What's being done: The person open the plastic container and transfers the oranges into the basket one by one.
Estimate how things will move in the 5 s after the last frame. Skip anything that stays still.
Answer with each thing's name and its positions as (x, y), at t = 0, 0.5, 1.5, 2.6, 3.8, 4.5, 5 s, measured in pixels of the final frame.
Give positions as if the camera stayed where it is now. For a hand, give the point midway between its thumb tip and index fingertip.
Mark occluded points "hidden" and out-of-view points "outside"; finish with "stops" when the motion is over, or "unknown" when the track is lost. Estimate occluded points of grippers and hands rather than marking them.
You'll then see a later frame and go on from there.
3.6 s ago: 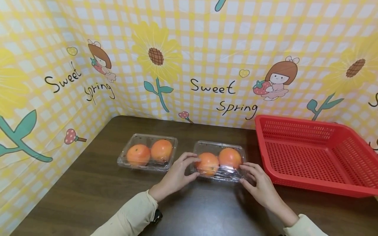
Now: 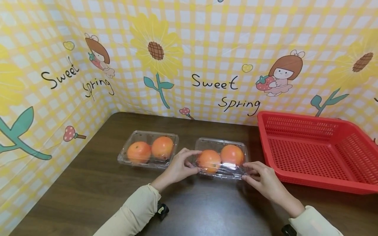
left hand: (194, 160) (194, 160) (192, 160) (190, 167) stops

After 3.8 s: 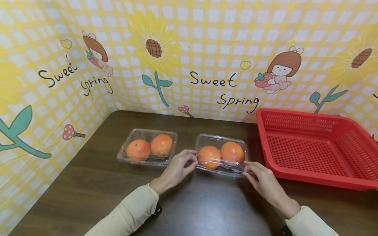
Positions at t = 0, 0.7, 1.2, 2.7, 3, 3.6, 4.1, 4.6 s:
left hand: (190, 163) (190, 163) (191, 163) (193, 129) (193, 124) (195, 115) (194, 110) (193, 112)
right hand: (237, 174) (238, 173) (240, 172) (243, 136) (243, 132) (242, 121) (237, 117) (237, 115)

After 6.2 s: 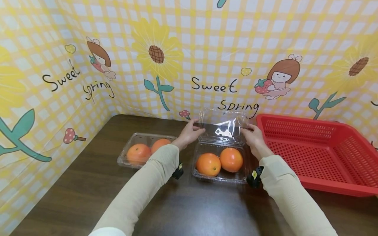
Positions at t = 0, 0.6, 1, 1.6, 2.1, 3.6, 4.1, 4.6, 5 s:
left hand: (195, 124) (195, 128) (194, 129) (194, 131) (195, 131) (193, 143) (193, 150) (192, 154) (193, 155)
right hand: (238, 126) (238, 128) (239, 132) (240, 132) (238, 132) (233, 145) (234, 148) stops

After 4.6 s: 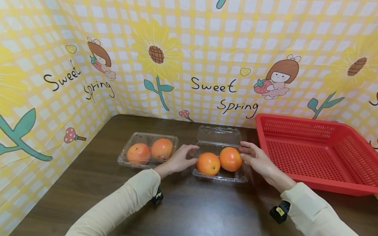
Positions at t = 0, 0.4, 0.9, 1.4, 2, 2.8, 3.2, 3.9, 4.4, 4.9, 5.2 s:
right hand: (233, 148) (232, 148) (232, 146) (227, 148) (221, 151) (219, 153) (220, 154) stops

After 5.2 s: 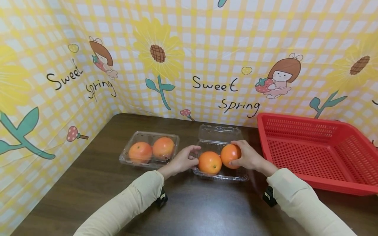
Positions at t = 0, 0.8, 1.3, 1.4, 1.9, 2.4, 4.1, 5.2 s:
orange: (232, 156) (232, 154) (233, 153) (234, 151) (242, 142) (264, 129) (287, 128) (282, 140)
right hand: (223, 152) (223, 150) (224, 149) (225, 147) (234, 137) (256, 123) (279, 122) (274, 134)

